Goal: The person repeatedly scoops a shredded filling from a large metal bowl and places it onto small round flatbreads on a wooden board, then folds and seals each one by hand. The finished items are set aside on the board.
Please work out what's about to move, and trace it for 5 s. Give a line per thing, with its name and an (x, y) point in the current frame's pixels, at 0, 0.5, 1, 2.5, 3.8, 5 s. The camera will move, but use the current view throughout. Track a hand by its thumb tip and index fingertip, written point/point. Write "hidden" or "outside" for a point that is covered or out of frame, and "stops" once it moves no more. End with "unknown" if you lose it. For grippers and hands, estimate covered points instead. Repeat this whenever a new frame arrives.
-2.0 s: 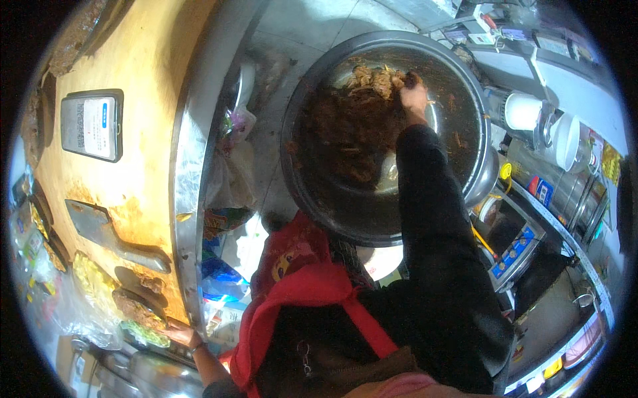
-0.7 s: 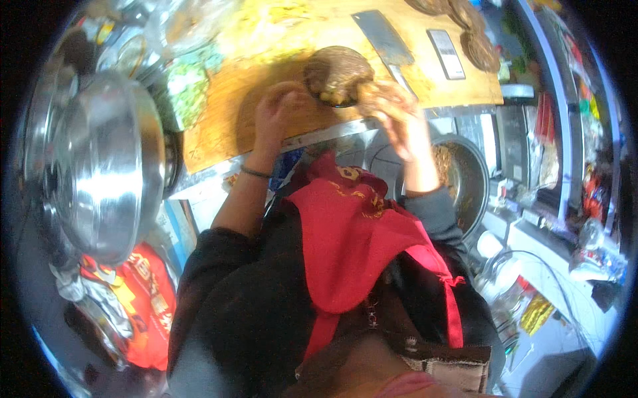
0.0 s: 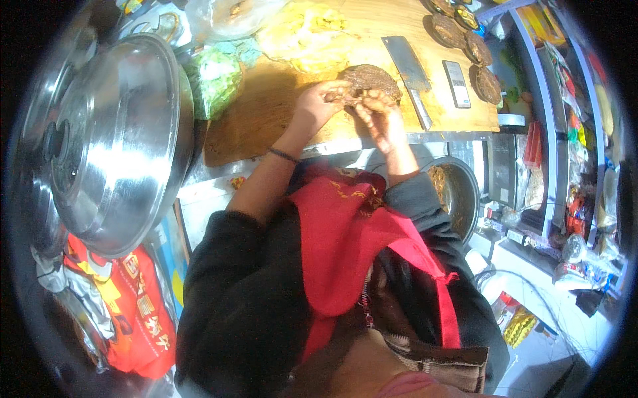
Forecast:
brown meat slice: (354, 98) (371, 97) (377, 96) (383, 93) (385, 96) (368, 96)
left hand: (342, 105)/(346, 88) (348, 82)/(355, 76) (365, 98)/(368, 93) (329, 103)/(329, 104) (377, 95)/(368, 93) (358, 99)/(359, 87)
right hand: (368, 102)/(369, 95) (388, 103)/(382, 93) (381, 101)/(380, 92) (402, 88)/(396, 85) (396, 100)/(399, 99) (370, 100)/(367, 97)

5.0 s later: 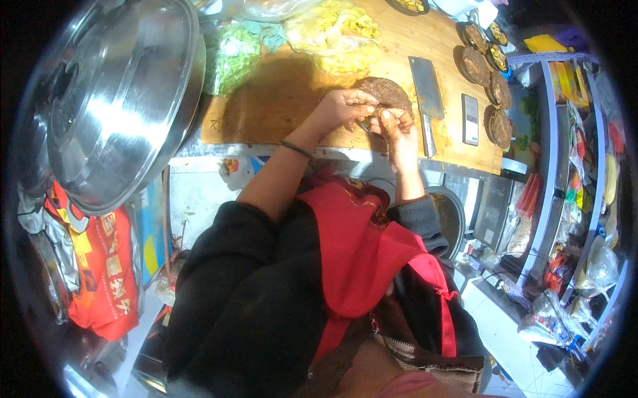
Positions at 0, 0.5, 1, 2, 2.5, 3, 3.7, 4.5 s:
brown meat slice: (380, 110) (377, 114) (381, 118) (387, 125) (383, 119) (376, 123) (380, 118) (377, 107)
left hand: (369, 111)/(374, 99) (372, 111)/(373, 108) (378, 125)/(380, 118) (376, 131)/(376, 129) (374, 113)/(370, 105) (373, 120)/(375, 115) (370, 114)/(367, 112) (359, 100)/(352, 96)
right hand: (381, 115)/(379, 111) (385, 115)/(387, 113) (389, 122)/(393, 118) (389, 126)/(400, 107) (396, 130)/(393, 123) (387, 136)/(388, 126) (391, 126)/(393, 128) (393, 113)/(398, 115)

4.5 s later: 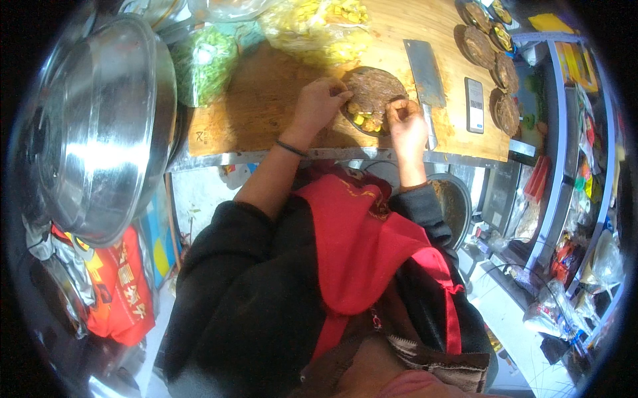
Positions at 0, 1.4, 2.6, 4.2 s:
left hand: (349, 95)/(342, 91) (348, 100)/(347, 94) (348, 94)/(346, 86) (283, 92)/(282, 82)
right hand: (388, 107)/(394, 108) (363, 119)/(370, 118) (355, 115)/(359, 112) (412, 219)/(412, 217)

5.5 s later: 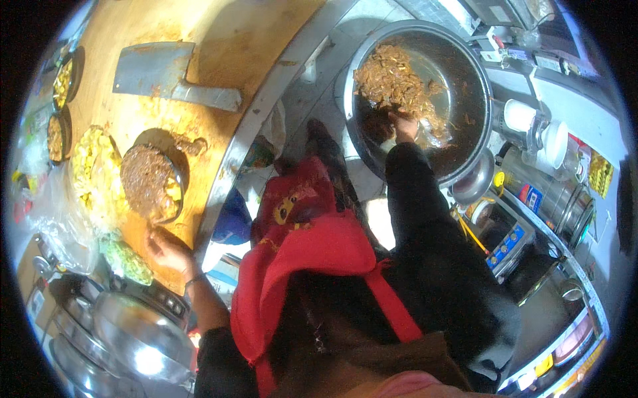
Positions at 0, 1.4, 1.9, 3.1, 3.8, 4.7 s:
brown meat slice: (396, 114) (148, 218) (151, 218) (144, 229) (167, 225) (167, 230)
left hand: (152, 233)/(147, 229) (143, 237)/(136, 221) (144, 222)/(147, 208) (151, 238)/(148, 218) (158, 231)/(151, 228) (195, 247)/(183, 234)
right hand: (390, 113)/(397, 107) (159, 218)/(146, 199) (155, 230)/(148, 217) (135, 225)/(135, 220) (175, 220)/(165, 215) (217, 73)/(195, 47)

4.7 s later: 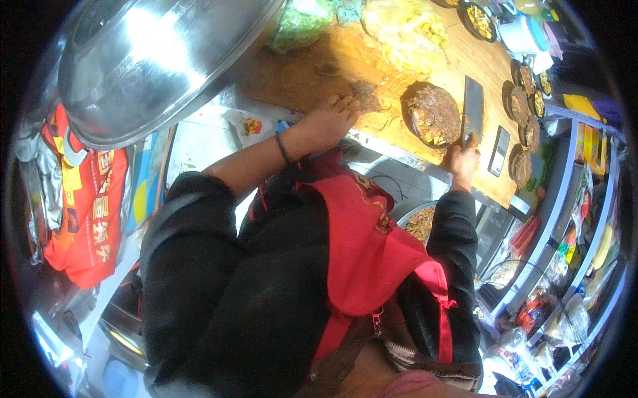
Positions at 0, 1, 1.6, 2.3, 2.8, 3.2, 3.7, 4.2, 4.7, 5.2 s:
steel cleaver: (473, 114) (413, 110) (362, 97) (470, 97) (469, 123) stops
brown meat slice: (365, 97) (356, 96) (346, 98) (353, 109) (369, 117) (425, 134) (425, 123) stops
left hand: (344, 124)/(356, 112) (330, 114)/(342, 102) (348, 122)/(353, 107) (341, 115)/(343, 101) (363, 124)/(364, 116) (423, 131)/(423, 129) (415, 119)/(412, 112) (414, 110)/(413, 103) (403, 104)/(405, 93) (412, 107)/(410, 102)
right hand: (461, 147)/(475, 136) (421, 158)/(429, 152) (397, 130)/(403, 125) (462, 138)/(470, 134) (458, 146)/(468, 142) (436, 142)/(445, 125) (433, 131)/(437, 129) (438, 128)/(443, 127) (441, 135)/(445, 133) (441, 136)/(445, 133)

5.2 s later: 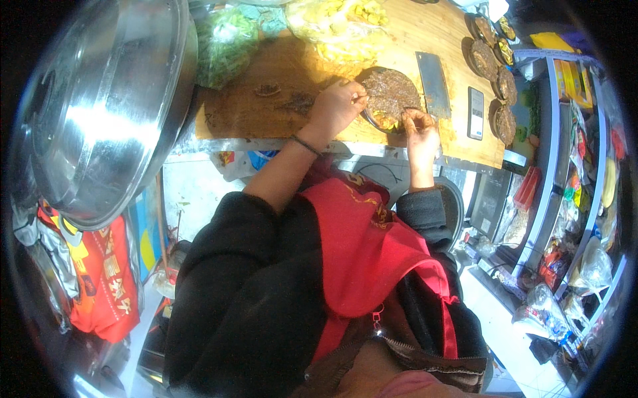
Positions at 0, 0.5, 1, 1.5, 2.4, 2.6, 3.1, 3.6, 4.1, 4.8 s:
steel cleaver: (434, 92) (434, 92) (434, 92) (434, 92) (434, 92) (434, 92) (435, 92) (442, 97) (340, 122) (451, 88)
cut piece of brown meat: (298, 102) (298, 102) (298, 102) (298, 102) (338, 104) (346, 112) (326, 112) (325, 113) (315, 116) (322, 112)
left hand: (363, 100)/(361, 95) (366, 101)/(367, 92) (360, 111)/(369, 103) (293, 95)/(297, 82) (335, 101)/(341, 88) (340, 113)/(348, 97) (316, 129)/(324, 118) (313, 132)/(318, 124) (316, 128)/(321, 120) (318, 117)/(315, 112)
right hand: (404, 119)/(408, 115) (406, 118)/(408, 115) (408, 117)/(411, 112) (410, 112)/(407, 105) (345, 108)/(348, 101) (350, 121)/(352, 117) (428, 132)/(443, 117) (430, 149)/(432, 144) (365, 168)/(372, 162) (442, 126)/(448, 118)

